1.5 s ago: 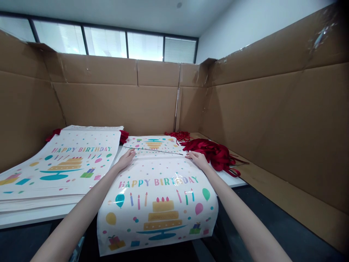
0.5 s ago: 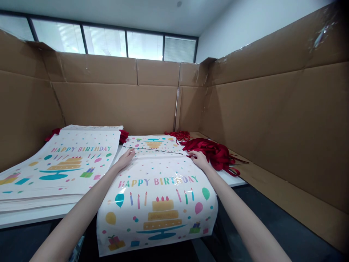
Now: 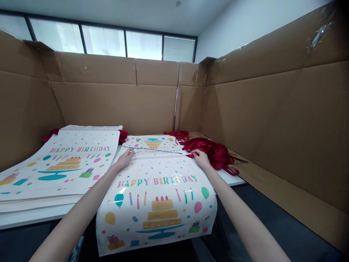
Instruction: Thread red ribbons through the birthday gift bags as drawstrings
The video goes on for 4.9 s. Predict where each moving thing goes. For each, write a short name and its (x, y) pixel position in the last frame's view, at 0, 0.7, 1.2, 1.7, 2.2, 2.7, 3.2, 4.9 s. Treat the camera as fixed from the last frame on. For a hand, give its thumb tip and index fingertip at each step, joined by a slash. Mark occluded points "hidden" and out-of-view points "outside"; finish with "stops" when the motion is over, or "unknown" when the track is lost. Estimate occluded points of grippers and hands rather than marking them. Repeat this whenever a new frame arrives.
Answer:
white birthday gift bag: (157, 191) (157, 191) (157, 191) (157, 191) (157, 191) (158, 192) (158, 192) (158, 165)

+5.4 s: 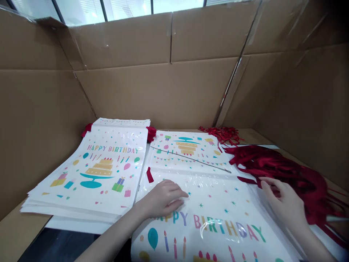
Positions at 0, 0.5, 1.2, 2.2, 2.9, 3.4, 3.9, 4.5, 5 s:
white birthday gift bag: (204, 226) (200, 226) (198, 221) (201, 221) (195, 211) (200, 210) (203, 216) (199, 234) outside
red ribbon: (248, 180) (248, 180) (248, 180) (248, 180) (241, 179) (246, 183) (252, 193) (253, 198) (125, 248)
left hand: (182, 201)/(189, 198) (149, 184)/(154, 173) (147, 185)/(153, 173) (153, 163)/(155, 168) (162, 157)/(162, 154) (158, 154)/(159, 157) (155, 162)/(162, 162) (145, 171)/(154, 172) (127, 194)/(133, 197)
right hand: (263, 184)/(260, 181) (208, 190)/(201, 182) (157, 187)/(149, 180) (217, 170)/(210, 164) (217, 162)/(215, 157) (225, 163)/(224, 165) (237, 170)/(227, 163) (241, 177)/(236, 179) (274, 221)/(267, 231)

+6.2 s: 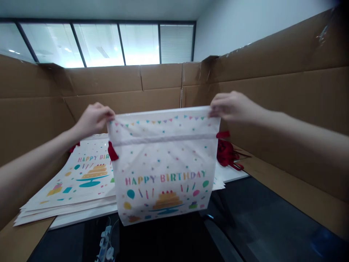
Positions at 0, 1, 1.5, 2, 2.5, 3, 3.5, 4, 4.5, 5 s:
white birthday gift bag: (165, 171) (152, 122) (133, 114) (100, 151) (101, 165) (103, 169) (101, 164) stops
red ribbon: (222, 135) (205, 89) (187, 88) (147, 112) (136, 133) (137, 138) hidden hidden hidden hidden
left hand: (113, 117)/(114, 118) (102, 65)/(96, 64) (64, 48)/(57, 44) (56, 85)/(50, 84) (86, 119)/(84, 120) (103, 129)/(103, 128) (117, 140)/(119, 138) (166, 154)/(167, 154) (210, 143)/(210, 141) (215, 136)/(216, 134)
right hand: (208, 113)/(215, 116) (186, 63)/(193, 65) (167, 62)/(176, 57) (135, 99)/(136, 95) (131, 125)/(130, 124) (126, 134)/(124, 133) (134, 149)/(131, 147) (192, 160)/(189, 158) (227, 141)/(224, 139) (224, 141)/(220, 140)

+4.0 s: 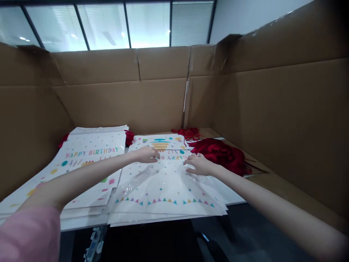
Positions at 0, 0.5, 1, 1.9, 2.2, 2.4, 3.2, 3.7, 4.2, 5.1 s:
red ribbon: hidden hidden hidden (208, 146) (202, 142) (198, 143) (195, 140) (145, 123) (102, 134) (169, 147)
left hand: (156, 160)/(159, 160) (214, 149)/(215, 147) (222, 141)/(223, 138) (204, 143)/(203, 144) (197, 138)/(196, 141) (192, 143)/(191, 141) (194, 136)/(192, 141) (121, 113)/(116, 118) (127, 129)/(121, 133) (124, 151)/(119, 155)
right hand: (188, 170)/(185, 166) (237, 149)/(233, 145) (233, 147)/(228, 146) (220, 150)/(218, 149) (216, 147)/(214, 146) (212, 148)/(211, 146) (209, 149)/(209, 148) (233, 142)/(231, 142) (178, 134)/(176, 132) (222, 127)/(230, 126)

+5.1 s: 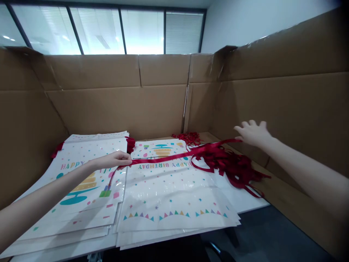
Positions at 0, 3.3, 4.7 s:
red ribbon: (177, 156) (214, 166) (202, 190)
left hand: (133, 163)/(126, 168) (185, 171)/(176, 176) unknown
right hand: (227, 134)/(234, 133) (187, 167)/(182, 169) (188, 166)/(193, 172)

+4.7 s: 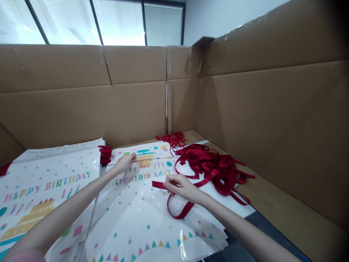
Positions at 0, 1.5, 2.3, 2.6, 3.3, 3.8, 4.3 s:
red ribbon: (180, 215) outside outside outside outside outside outside
long metal threading needle: hidden outside outside outside (237, 219) (264, 233) (296, 250)
right hand: (164, 183)/(170, 190) (141, 247)/(143, 240) (169, 237)/(165, 231) (198, 218)/(194, 207) (313, 164)/(324, 181) unknown

